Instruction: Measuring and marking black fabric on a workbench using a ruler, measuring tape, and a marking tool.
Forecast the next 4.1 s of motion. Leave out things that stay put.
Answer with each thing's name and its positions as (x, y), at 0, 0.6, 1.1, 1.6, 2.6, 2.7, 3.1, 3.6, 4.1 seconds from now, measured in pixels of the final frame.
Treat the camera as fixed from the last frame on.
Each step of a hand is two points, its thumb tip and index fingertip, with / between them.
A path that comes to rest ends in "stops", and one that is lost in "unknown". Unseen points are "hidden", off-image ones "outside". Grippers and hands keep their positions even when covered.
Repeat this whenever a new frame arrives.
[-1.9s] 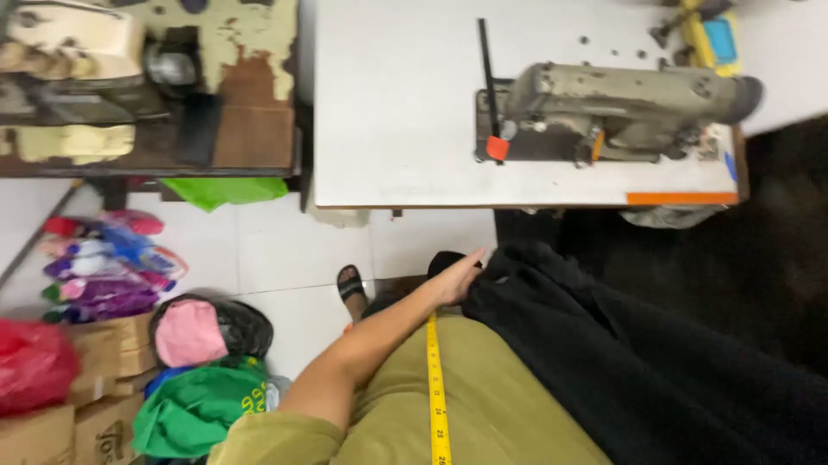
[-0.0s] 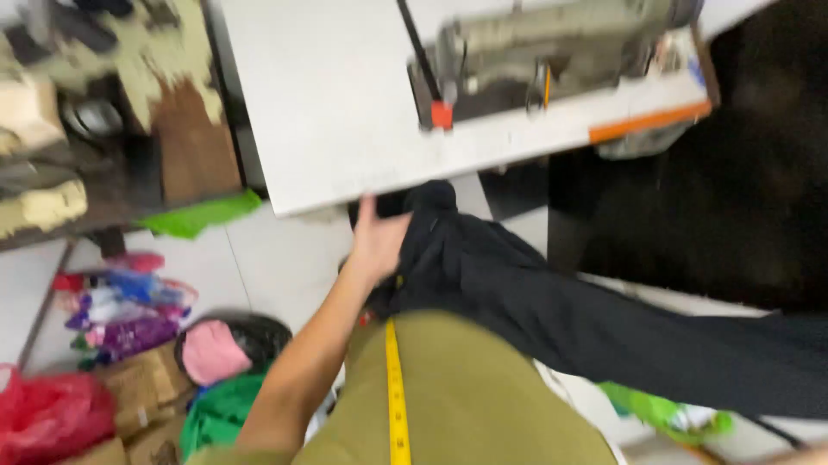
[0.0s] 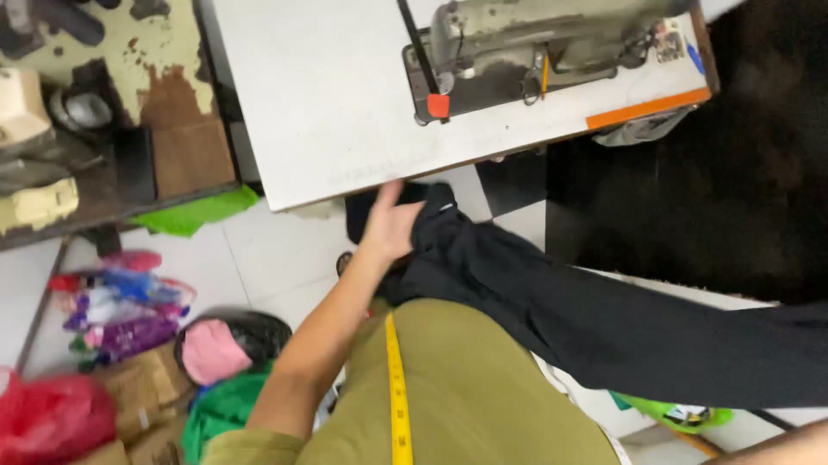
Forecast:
black trousers: (569, 316) (491, 222) (354, 116) (390, 68) (424, 214) (420, 187) (399, 175) (323, 233) (379, 334)
left hand: (410, 205)/(438, 209) (501, 225)/(502, 210) (534, 208)/(522, 135) (456, 170)/(429, 149) (174, 231)/(177, 224) (73, 237)/(67, 226) (133, 152)/(151, 153) (157, 239)/(177, 202) (330, 348)/(314, 321)

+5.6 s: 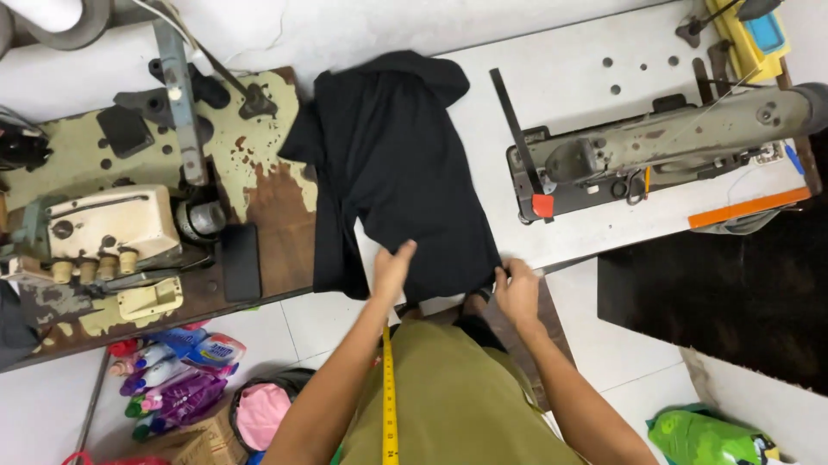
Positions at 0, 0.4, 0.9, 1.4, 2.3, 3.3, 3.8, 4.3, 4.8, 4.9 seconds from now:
black trousers: (395, 174) (440, 179) (409, 206) (536, 263) (421, 192) (430, 173) (446, 190) (451, 203) (444, 199) (458, 197)
left hand: (416, 235)/(401, 236) (384, 110)/(349, 110) (394, 209)/(390, 212) (351, 187)/(347, 174) (391, 216)/(375, 218) (464, 268)/(462, 270) (465, 289)/(467, 280) (436, 318)/(439, 311) (419, 289)/(421, 277) (393, 246)/(412, 217)
right hand: (499, 267)/(504, 268) (511, 178)/(530, 151) (493, 257)/(493, 250) unknown

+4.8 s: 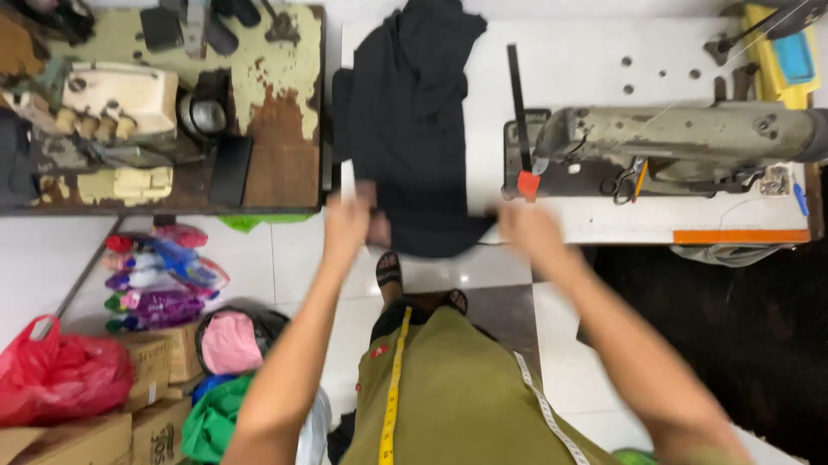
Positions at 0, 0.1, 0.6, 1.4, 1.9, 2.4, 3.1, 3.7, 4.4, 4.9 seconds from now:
black trousers: (414, 129) (414, 109) (425, 129) (424, 148) (425, 152) (429, 155) (421, 141) (423, 137) (421, 127) (415, 126)
left hand: (370, 209)/(377, 202) (341, 137)/(361, 108) (391, 247)/(392, 229) (386, 152)/(383, 154) (379, 195)/(379, 211) (391, 221)/(385, 224) (368, 178)/(381, 187) (389, 138)/(399, 150) (411, 156)/(404, 164) (364, 126)/(381, 149)
right hand: (503, 207)/(508, 222) (541, 133)/(534, 127) (490, 252)/(483, 232) (492, 153)/(493, 156) (489, 211)/(499, 219) (496, 233)/(496, 238) (476, 164)/(489, 165) (488, 142)/(487, 146) (479, 138)/(478, 139) (487, 124)/(489, 125)

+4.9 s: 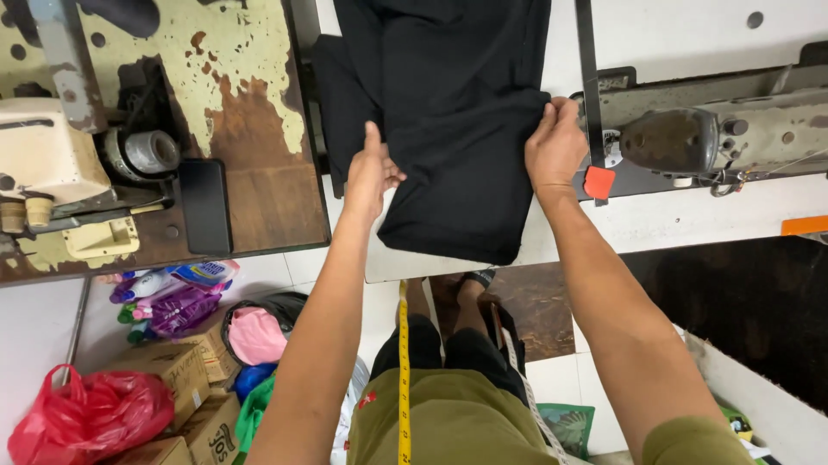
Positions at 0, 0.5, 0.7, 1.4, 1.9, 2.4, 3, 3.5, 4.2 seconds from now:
black trousers: (446, 116) (452, 127) (451, 118) (460, 163) (463, 167) (474, 165) (469, 176) (466, 170) (461, 150)
left hand: (376, 127)/(400, 150) (388, 124)/(374, 132) (455, 186)/(462, 171) (527, 275)/(520, 257) (548, 242)/(545, 221) (542, 271)/(545, 247) (521, 278)/(517, 275) (438, 283)/(443, 281) (456, 212)/(444, 176)
right hand: (551, 106)/(553, 104) (534, 98)/(545, 90) (483, 185)/(493, 153) (540, 254)/(554, 251) (547, 249)/(548, 249) (559, 269)/(551, 267) (561, 260)/(557, 265) (560, 259)/(563, 261) (480, 220)/(498, 179)

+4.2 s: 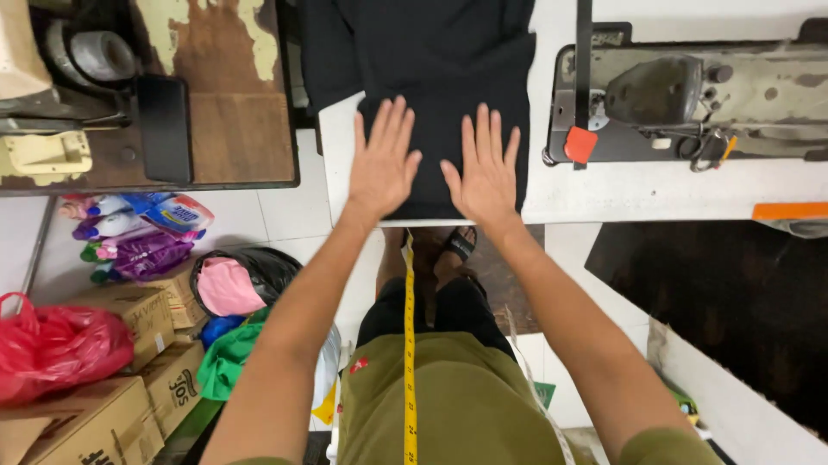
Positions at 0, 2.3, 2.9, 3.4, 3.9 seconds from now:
black trousers: (433, 84) (437, 80) (411, 77) (402, 70) (398, 73)
left hand: (420, 149)/(411, 108) (360, 214)/(360, 199) (465, 223)/(464, 222) (450, 211)/(444, 229) (438, 206)/(425, 207)

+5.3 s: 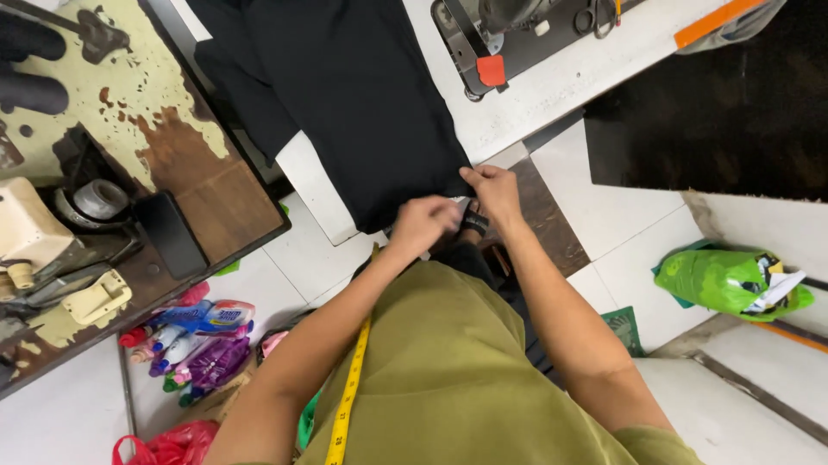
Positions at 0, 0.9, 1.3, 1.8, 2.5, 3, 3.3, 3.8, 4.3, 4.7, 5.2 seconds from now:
black trousers: (356, 103) (353, 103) (343, 73) (307, 25) (314, 67) (309, 66) (301, 77) (301, 75) (336, 75) (299, 71) (303, 77)
left hand: (454, 208)/(453, 203) (462, 175)/(466, 155) (456, 143)/(456, 143) (397, 53)/(409, 72) (436, 185)/(441, 186) (402, 180)/(403, 189) (417, 193)/(421, 188) (424, 205)/(425, 208) (317, 127)/(321, 125) (440, 207)/(446, 203) (438, 205)/(443, 221)
right hand: (466, 173)/(469, 178) (469, 172)/(474, 151) (464, 151)/(456, 132) (462, 103)/(446, 100) (466, 172)/(460, 175) (465, 184)/(460, 191) (471, 180)/(463, 185) (472, 182)/(461, 187) (479, 200)/(476, 214) (485, 190)/(475, 192) (490, 192)/(481, 199)

